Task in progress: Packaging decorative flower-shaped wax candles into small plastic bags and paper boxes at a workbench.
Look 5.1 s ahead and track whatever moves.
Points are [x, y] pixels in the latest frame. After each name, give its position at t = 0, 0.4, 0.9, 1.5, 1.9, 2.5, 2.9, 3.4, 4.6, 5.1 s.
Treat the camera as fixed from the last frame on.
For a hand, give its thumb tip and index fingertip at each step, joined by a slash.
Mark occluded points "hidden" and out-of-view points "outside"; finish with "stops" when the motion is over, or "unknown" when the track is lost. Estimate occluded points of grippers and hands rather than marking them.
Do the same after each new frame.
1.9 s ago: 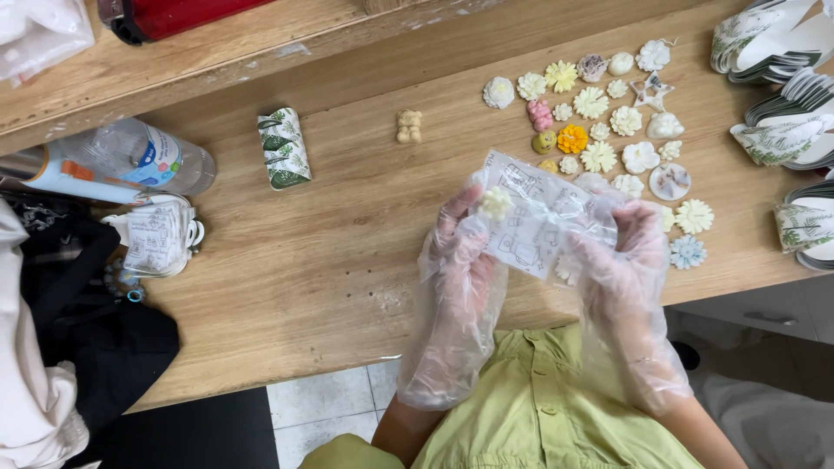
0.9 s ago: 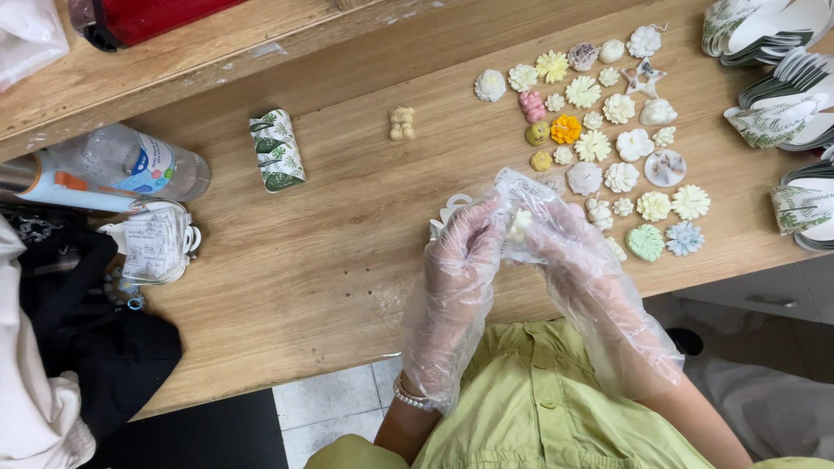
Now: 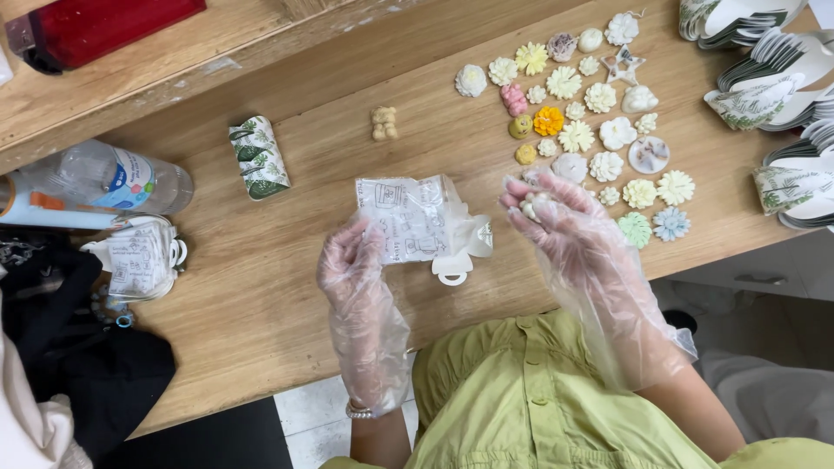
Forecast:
small cream flower candle: [533, 206] [540, 195] [553, 209] [577, 201] [564, 202] [590, 194] [600, 201] [569, 209] [533, 218] [518, 169]
small printed plastic bag: [407, 219] [414, 217] [420, 217] stops
left hand: [377, 236]/[362, 226] [386, 236]/[371, 223] [394, 237]/[380, 222] [397, 239]/[385, 223] stops
right hand: [551, 199]/[540, 178] [554, 213]/[536, 161] [550, 233]/[562, 189] [568, 212]/[567, 187] [553, 223]/[571, 164] [605, 203]/[560, 172] [609, 192]/[566, 168] [578, 203]/[570, 177] [561, 209]/[536, 194] [531, 179]/[516, 142]

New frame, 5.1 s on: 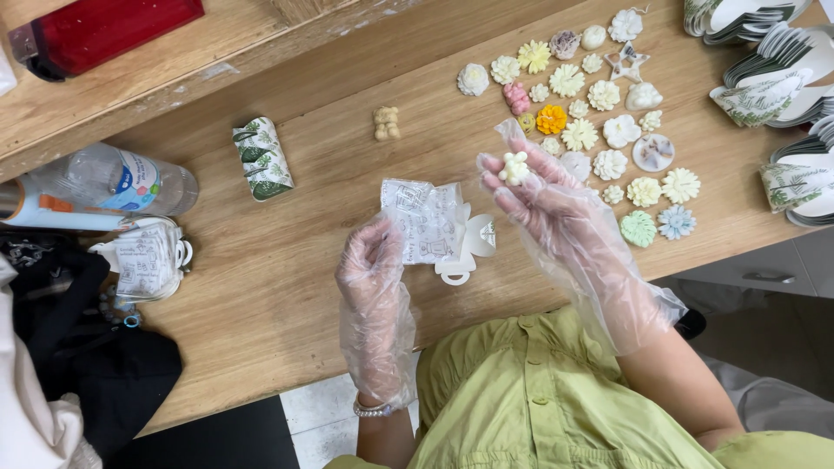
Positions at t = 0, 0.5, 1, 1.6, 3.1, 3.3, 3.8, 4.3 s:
small cream flower candle: [515, 168] [515, 171] [500, 164] [492, 113] [470, 112] stops
small printed plastic bag: [424, 221] [422, 220] [416, 220] [397, 222] [450, 221] [455, 238] [426, 206] [454, 252]
left hand: [397, 238]/[386, 225] [397, 237]/[387, 223] [392, 238]/[383, 224] [377, 244]/[367, 232] [425, 215]/[393, 172] [433, 200]/[420, 186] [379, 186]/[393, 191] [452, 220]/[424, 191]
right hand: [528, 178]/[514, 141] [548, 156]/[514, 156] [512, 175]/[508, 152] [490, 116]/[497, 110] [467, 194]/[473, 195] [465, 216]/[466, 214] [504, 164]/[542, 116] [465, 234]/[469, 230]

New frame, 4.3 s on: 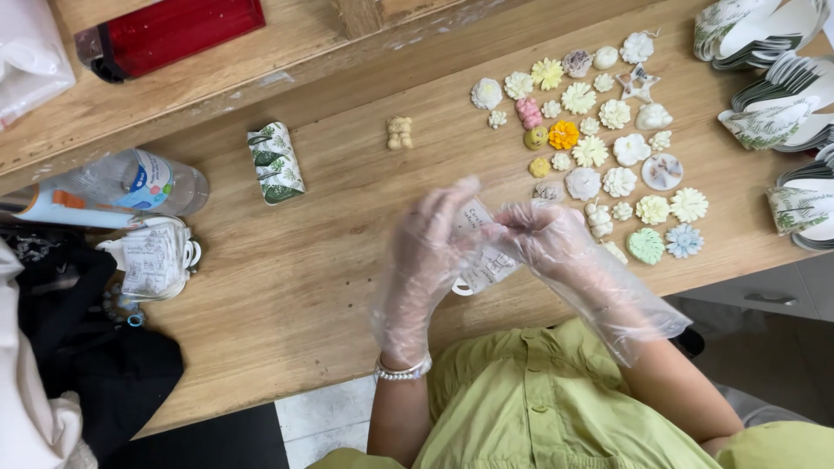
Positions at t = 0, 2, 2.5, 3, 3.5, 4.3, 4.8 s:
small printed plastic bag: [482, 248] outside outside hidden hidden hidden hidden
unfolded leaf-print paper box: [463, 285] [463, 285] [463, 285] [463, 285] [463, 285] [475, 244] [530, 257]
right hand: [492, 231]/[495, 227] outside outside outside [634, 52]/[590, 8] [508, 265]/[515, 211] [545, 250]/[559, 212]

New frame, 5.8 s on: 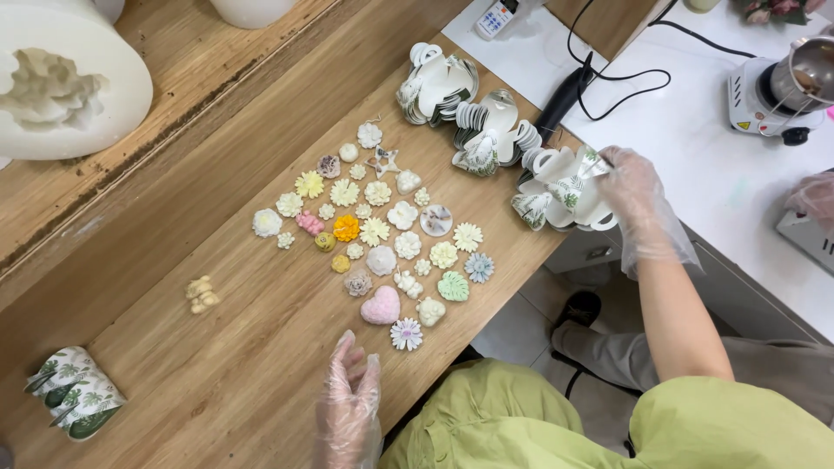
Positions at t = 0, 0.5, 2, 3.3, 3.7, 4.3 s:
leaf-print paper gift box: [87, 404] [87, 404] [87, 404] [166, 401] [272, 368] [287, 373]
leaf-print paper gift box: [59, 374] [59, 374] [59, 374] [136, 371] [157, 361] [157, 361]
left hand: [376, 364]/[349, 337] [389, 366]/[365, 341] [178, 438]/[134, 426] [178, 416]/[145, 386] [296, 375]/[242, 344] [317, 379]/[245, 361]
right hand: [596, 169]/[598, 162] [576, 182]/[583, 168] unknown

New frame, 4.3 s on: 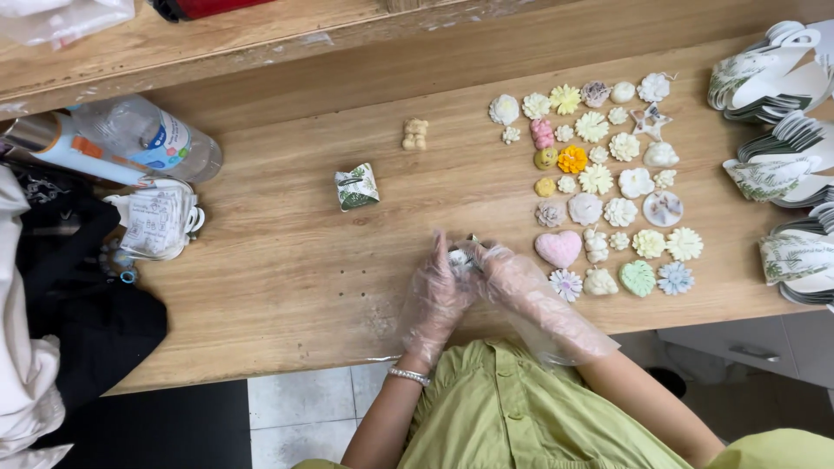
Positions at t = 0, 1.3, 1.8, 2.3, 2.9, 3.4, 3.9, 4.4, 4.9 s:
leaf-print paper gift box: [464, 261] [477, 266] [452, 250] [443, 258] [433, 254] [423, 249] [418, 247] [450, 264] [455, 284]
left hand: [481, 282]/[440, 228] [497, 286]/[475, 234] [457, 261]/[430, 228] [434, 249]/[420, 229] [420, 244]/[427, 238] [413, 235]/[417, 233] [399, 224]/[395, 229] [430, 252]/[431, 249] [456, 292]/[433, 254]
right hand: [468, 276]/[465, 245] [502, 250]/[494, 246] [509, 253]/[500, 243] [489, 271]/[483, 256] [438, 292]/[458, 244] [426, 262]/[441, 231] [431, 267]/[454, 232] [490, 260]/[489, 242] [480, 274]/[474, 259]

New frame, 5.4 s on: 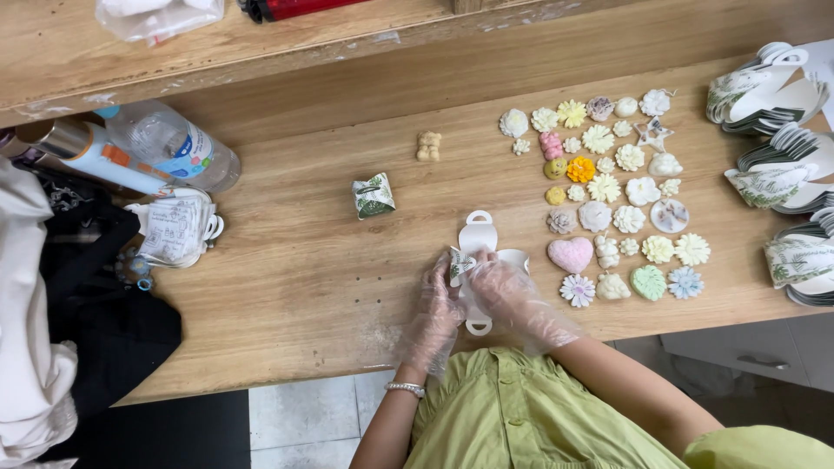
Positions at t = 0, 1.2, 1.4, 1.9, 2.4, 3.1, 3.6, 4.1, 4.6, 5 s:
leaf-print paper gift box: [481, 262] [464, 306] stops
printed plastic bag with white candle: [480, 267] [478, 261] [480, 271] [498, 259] [500, 249] [514, 283] [518, 243] [496, 241] [495, 240] [507, 246]
left hand: [462, 301]/[447, 251] [487, 277]/[475, 240] [496, 296]/[482, 251] [458, 231]/[479, 250] [511, 266]/[503, 241] [521, 308]/[517, 266] [457, 257]/[492, 249] [454, 206]/[494, 194] [418, 219]/[469, 187] [468, 232]/[468, 192]
right hand: [484, 285]/[479, 270] [497, 273]/[498, 218] [495, 256]/[495, 252] [521, 223]/[512, 240] [563, 225]/[568, 216] [538, 240]/[525, 259] [532, 226]/[534, 240] [540, 273]/[517, 258] [538, 267]/[534, 261] [559, 252]/[580, 241]

